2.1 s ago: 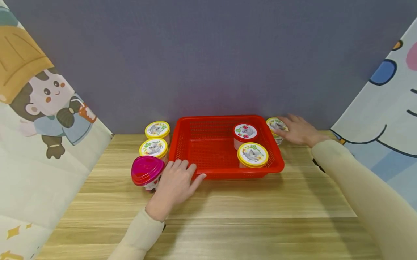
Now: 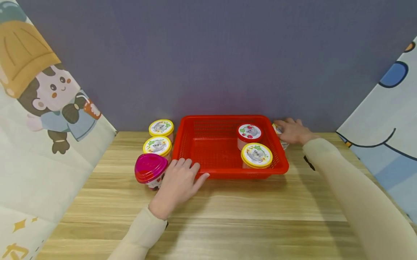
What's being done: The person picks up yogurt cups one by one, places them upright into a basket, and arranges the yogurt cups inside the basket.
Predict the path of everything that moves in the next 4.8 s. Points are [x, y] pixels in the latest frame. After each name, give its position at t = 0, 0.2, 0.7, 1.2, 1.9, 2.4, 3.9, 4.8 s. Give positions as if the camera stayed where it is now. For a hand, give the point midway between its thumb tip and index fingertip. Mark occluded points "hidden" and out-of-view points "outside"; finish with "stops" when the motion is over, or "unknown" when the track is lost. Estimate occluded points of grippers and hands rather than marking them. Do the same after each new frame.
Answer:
yogurt cup with yellow lid: [281, 134] [282, 135] [286, 141] [286, 143] [289, 144] [291, 142] [288, 122] [278, 112]
right hand: [276, 129] [276, 130] [276, 133] [278, 137] [281, 138] [284, 136] [281, 113] [270, 101]

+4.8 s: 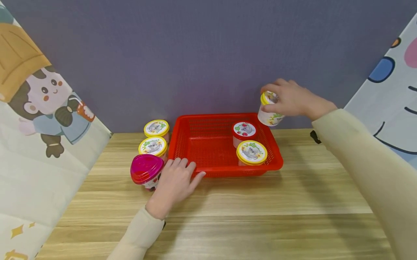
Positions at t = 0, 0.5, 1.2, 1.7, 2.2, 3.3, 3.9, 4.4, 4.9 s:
yogurt cup with yellow lid: [272, 109] [262, 105] [248, 106] [237, 108] [229, 111] [217, 124] [216, 129] [214, 130] [214, 136]
right hand: [264, 99] [255, 95] [241, 98] [230, 99] [221, 103] [209, 118] [207, 124] [205, 126] [205, 132]

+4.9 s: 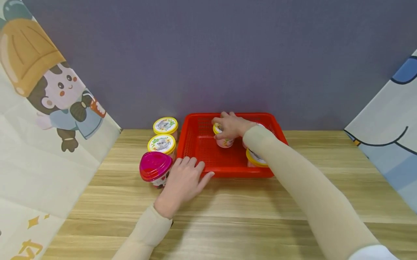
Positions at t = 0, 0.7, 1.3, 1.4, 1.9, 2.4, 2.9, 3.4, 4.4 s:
yogurt cup with yellow lid: [224, 135] [225, 138] [227, 137] [228, 137] [229, 136] [229, 136] [232, 129] stops
left hand: [208, 173] [208, 173] [208, 173] [208, 173] [208, 173] [208, 173] [208, 173] [208, 172] [213, 165]
right hand: [215, 131] [215, 134] [218, 134] [218, 134] [219, 133] [219, 132] [215, 126] [217, 124] [232, 122]

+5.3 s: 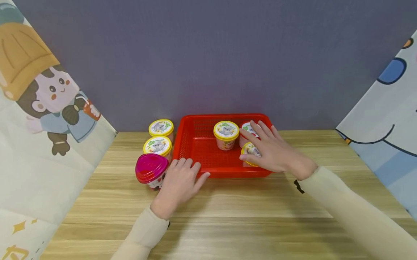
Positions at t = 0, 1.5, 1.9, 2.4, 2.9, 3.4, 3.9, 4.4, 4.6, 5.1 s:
left hand: [203, 174] [204, 174] [203, 174] [203, 174] [204, 174] [203, 174] [204, 172] [204, 171] [205, 171] [208, 164]
right hand: [242, 143] [255, 166] [257, 171] stops

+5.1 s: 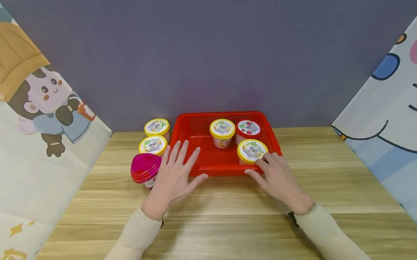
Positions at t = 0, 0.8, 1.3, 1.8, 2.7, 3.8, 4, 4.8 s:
yogurt cup with magenta lid: [146, 170] [146, 170] [146, 170] [146, 170] [153, 171] [155, 173] [156, 174] [154, 164]
left hand: [204, 163] [189, 160] [174, 161] [165, 162] [159, 165] [162, 167] [163, 167] [161, 158]

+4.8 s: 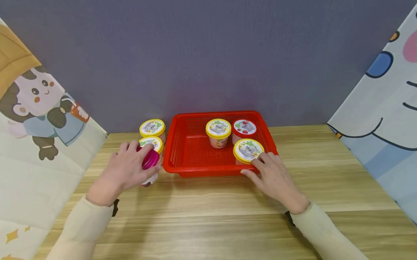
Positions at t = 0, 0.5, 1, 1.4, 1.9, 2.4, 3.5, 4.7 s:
yogurt cup with magenta lid: [147, 166] [144, 158] [148, 151] [152, 146] [160, 140] [180, 135] [207, 141] [216, 148]
left hand: [156, 159] [155, 152] [155, 144] [160, 140] [170, 134] [191, 128] [219, 135] [229, 143]

